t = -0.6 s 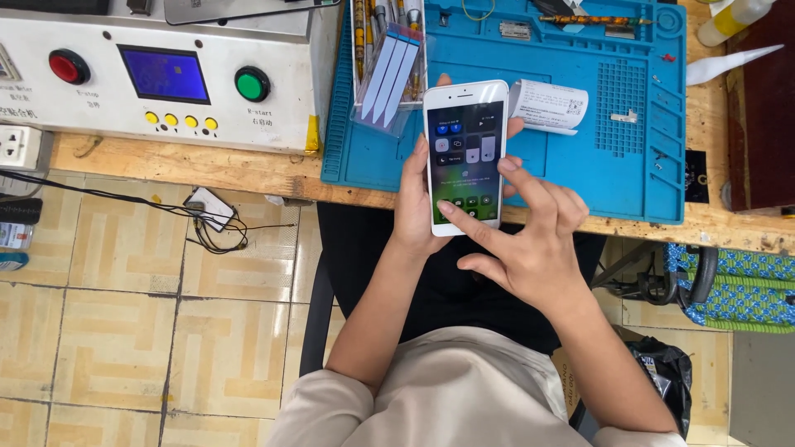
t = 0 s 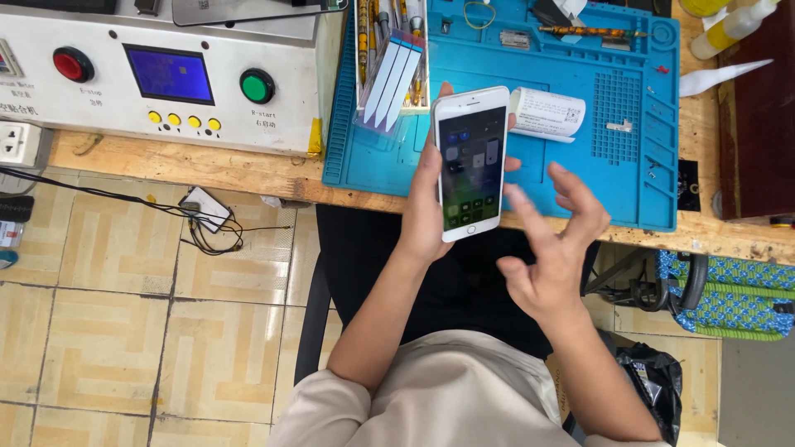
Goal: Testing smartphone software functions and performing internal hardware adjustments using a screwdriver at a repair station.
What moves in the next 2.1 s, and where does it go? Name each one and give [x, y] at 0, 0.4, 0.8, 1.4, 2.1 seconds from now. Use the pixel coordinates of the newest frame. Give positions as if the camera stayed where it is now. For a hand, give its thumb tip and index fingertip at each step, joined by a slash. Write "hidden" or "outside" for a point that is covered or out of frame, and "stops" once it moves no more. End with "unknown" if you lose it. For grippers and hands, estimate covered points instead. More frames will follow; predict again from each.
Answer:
white smartphone: [471, 163] [515, 178] [489, 165] [477, 162] [481, 162]
left hand: [436, 144]/[451, 88] [474, 155]/[501, 94] [454, 138]/[474, 92] [437, 121]/[510, 114] [433, 119]/[505, 108]
right hand: [505, 264]/[511, 189] [550, 278]/[556, 210] [469, 270]/[465, 207] [475, 238]/[528, 181] [507, 255]/[525, 217]

